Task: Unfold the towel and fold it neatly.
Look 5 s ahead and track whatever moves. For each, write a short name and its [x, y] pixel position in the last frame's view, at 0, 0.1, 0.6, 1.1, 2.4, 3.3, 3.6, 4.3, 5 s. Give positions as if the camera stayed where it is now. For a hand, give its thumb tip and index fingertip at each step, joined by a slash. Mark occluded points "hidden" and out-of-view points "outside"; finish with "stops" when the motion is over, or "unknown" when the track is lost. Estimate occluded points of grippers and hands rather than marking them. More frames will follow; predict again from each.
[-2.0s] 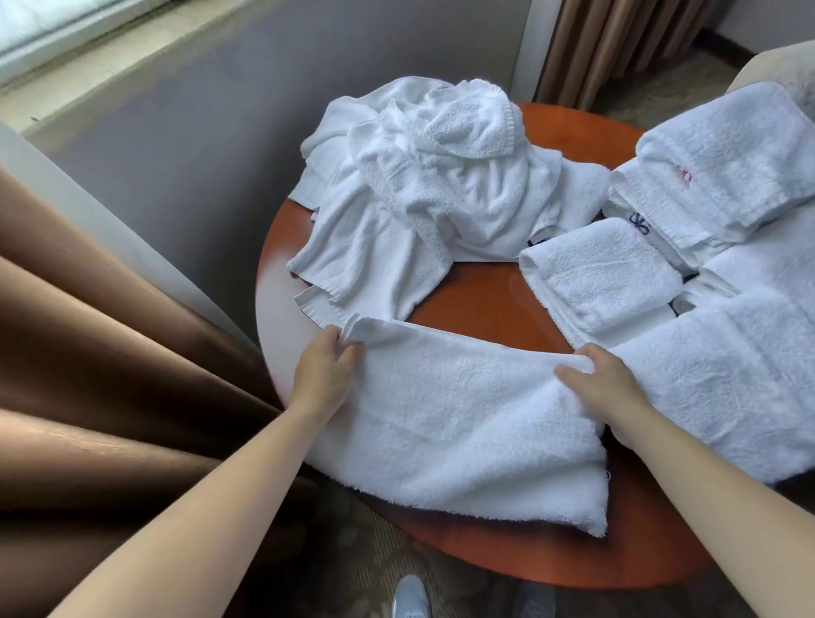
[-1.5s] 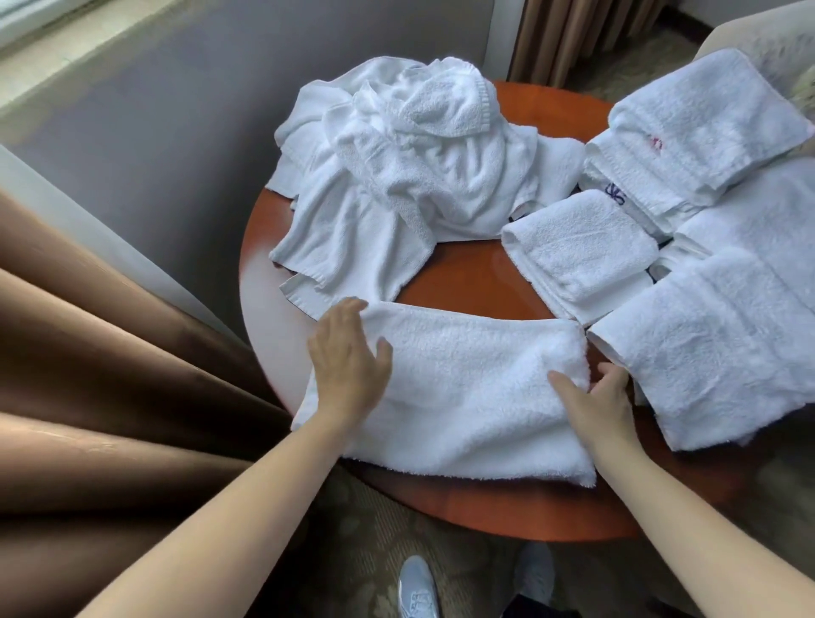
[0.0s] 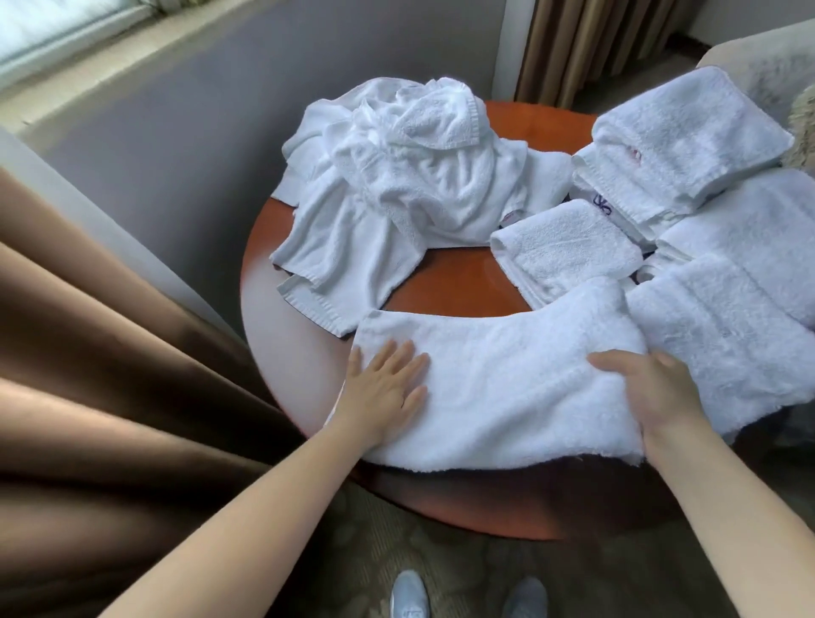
white terry towel: [497, 389] [511, 385] [455, 371] [447, 378] [485, 396] [491, 392] [511, 404] [507, 407] [497, 425]
left hand: [427, 380]/[424, 348] [421, 384]/[420, 349] [380, 357]/[386, 374] [381, 366]/[387, 361] [446, 440]/[441, 433] [440, 413]/[401, 383] [474, 440]/[431, 392] [499, 405]/[476, 363] [478, 359]/[478, 347]
right hand: [586, 359]/[590, 345] [588, 339]/[599, 339] [366, 374]/[377, 375] [354, 441]/[383, 395] [524, 434]/[550, 399] [539, 444]/[573, 443] [590, 439]/[642, 421] [541, 415]/[557, 384] [520, 383]/[521, 384]

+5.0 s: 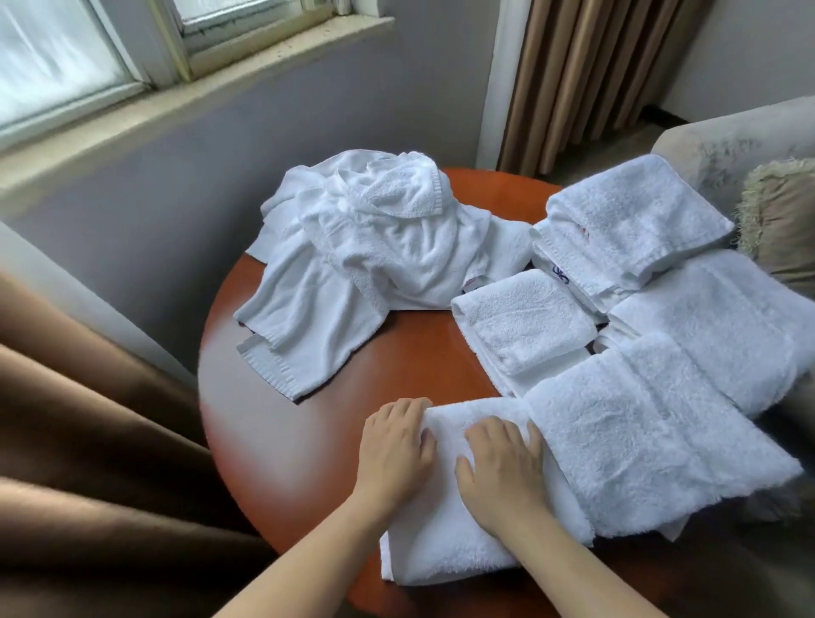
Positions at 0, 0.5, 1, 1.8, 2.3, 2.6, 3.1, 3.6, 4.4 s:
white terry towel: [458, 494] [451, 450] stops
white towel with dark logo: [350, 268] [350, 268] [336, 253] [345, 343] [345, 351] [332, 364] [335, 346] [331, 348] [340, 372]
left hand: [422, 433]/[427, 419] [327, 324]/[332, 315] [315, 249]/[317, 261] [310, 378]/[309, 360] [311, 347]/[292, 311] [340, 310]/[340, 264] [351, 275]/[340, 280] [327, 280]/[315, 273] [344, 314]/[375, 299]
right hand: [465, 461]/[469, 459] [371, 311]/[377, 304] [354, 270]/[356, 272] [349, 400]/[363, 411] [381, 317]/[400, 316] [342, 351]/[341, 348] [373, 299]/[386, 284] [398, 298]/[403, 299] [453, 298]/[426, 298]

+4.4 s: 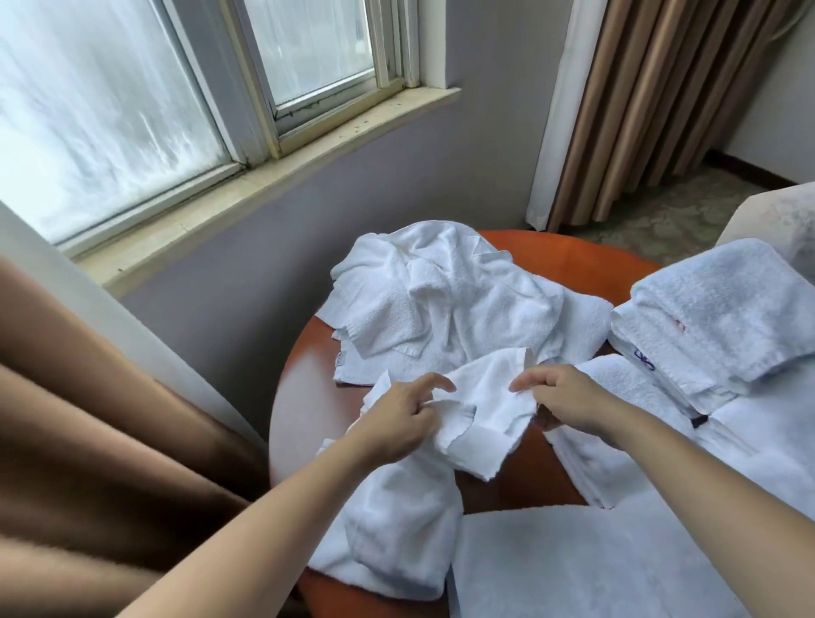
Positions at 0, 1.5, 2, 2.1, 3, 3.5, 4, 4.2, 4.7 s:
white towel with dark logo: [420, 471] [390, 488] [369, 445] [372, 441] [423, 420] [422, 444] [474, 463] [484, 476] [505, 484]
left hand: [428, 413]/[457, 395] [435, 347]/[438, 363] [361, 277]/[370, 306] [364, 272]/[371, 306] [396, 249]/[388, 261] [477, 281]/[474, 285] [476, 402]/[454, 405] [526, 396]/[517, 387] [536, 346]/[550, 346]
right hand: [539, 396]/[508, 393] [494, 413]/[449, 391] [453, 415]/[495, 432] [462, 413]/[519, 418] [601, 254]/[592, 256] [490, 322]/[501, 323] [585, 302]/[572, 295] [572, 332]/[581, 349] [575, 323]/[564, 364]

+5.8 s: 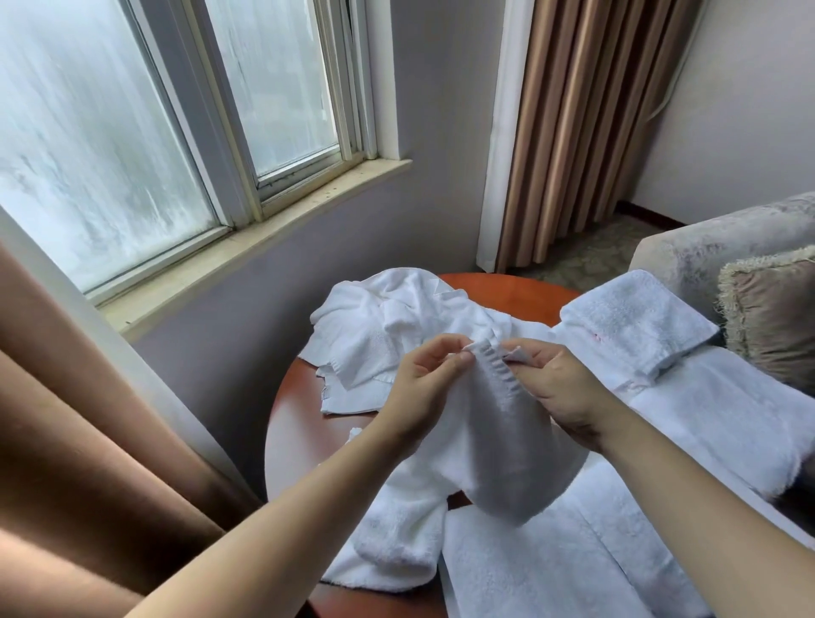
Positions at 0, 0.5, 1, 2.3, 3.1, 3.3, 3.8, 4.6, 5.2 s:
white towel with dark logo: [465, 452] [465, 457] [454, 459] [440, 466] [464, 440] [460, 443] [445, 451] [445, 402] [427, 413]
left hand: [473, 355]/[481, 352] [476, 351]/[487, 355] [497, 372]/[500, 359] [478, 394]/[467, 399] [500, 356]/[496, 373] [486, 353]/[507, 346] [488, 353]/[502, 343] [435, 345]/[424, 352] [473, 338]/[456, 326]
right hand: [487, 364]/[473, 357] [490, 352]/[501, 341] [505, 365]/[516, 369] [521, 380]/[516, 398] [520, 322]/[501, 326] [519, 343]/[509, 347] [525, 337]/[504, 349] [582, 307]/[561, 310] [496, 316]/[499, 316]

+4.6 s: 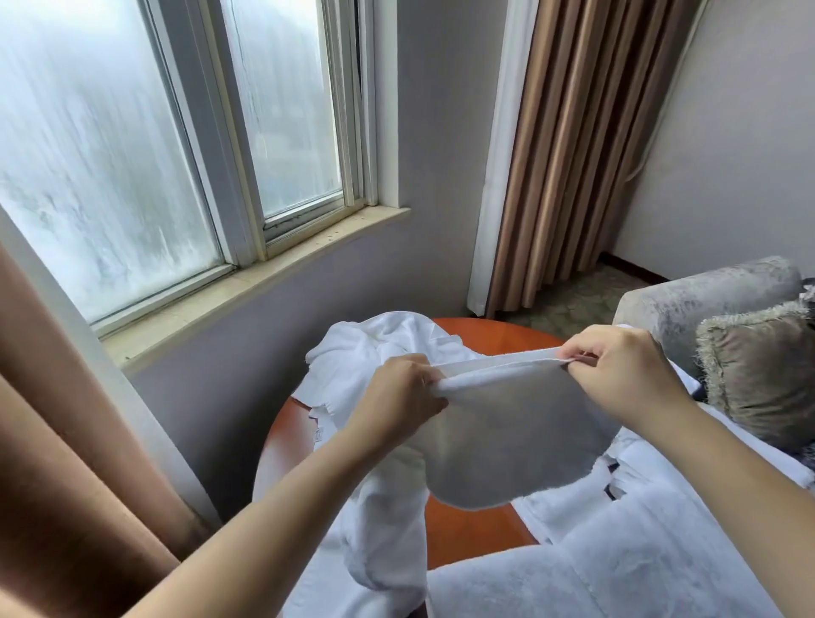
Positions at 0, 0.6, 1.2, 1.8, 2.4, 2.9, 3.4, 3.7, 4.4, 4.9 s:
white towel with dark logo: [446, 452] [431, 465] [453, 450] [444, 476] [454, 474] [419, 499] [434, 474] [430, 473] [447, 479] [474, 478]
left hand: [437, 395]/[427, 402] [476, 392]/[461, 380] [458, 400]/[450, 392] [495, 388]/[504, 377] [453, 476]/[406, 472] [463, 424]/[480, 433] [435, 431]/[416, 416] [434, 406]/[420, 405] [448, 424]/[413, 416] [398, 463]/[393, 452]
right hand: [576, 365]/[557, 367] [498, 372]/[501, 372] [526, 402]/[522, 402] [500, 377]/[523, 397] [545, 344]/[516, 359] [455, 451]/[449, 402] [474, 396]/[485, 392] [475, 400]/[448, 403] [496, 440]/[551, 426] [560, 381]/[573, 383]

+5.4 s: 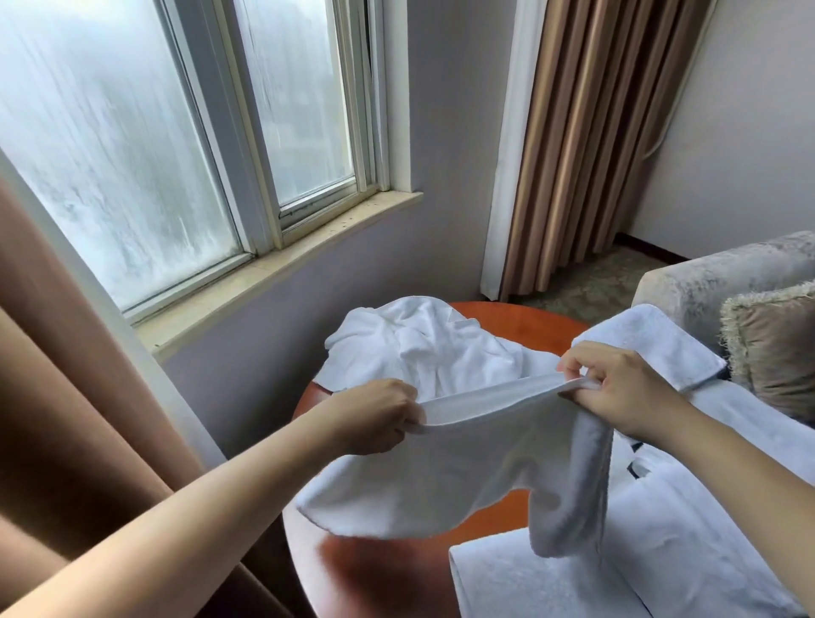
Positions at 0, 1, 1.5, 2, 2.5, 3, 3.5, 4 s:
white towel with dark logo: [484, 459] [464, 439] [449, 438] [453, 431] [442, 454] [455, 444] [468, 475] [445, 436]
left hand: [394, 415]/[399, 430] [339, 420]/[346, 427] [300, 421]/[302, 432] [330, 418]/[337, 407] [366, 403]/[349, 400] [333, 389]/[334, 391] [474, 382]/[453, 396] [423, 360]/[419, 378]
right hand: [574, 389]/[564, 381] [571, 364]/[576, 369] [570, 365]/[565, 368] [569, 347]/[569, 364] [520, 365]/[532, 385] [563, 370]/[574, 391] [461, 374]/[486, 399] [530, 430]/[520, 429]

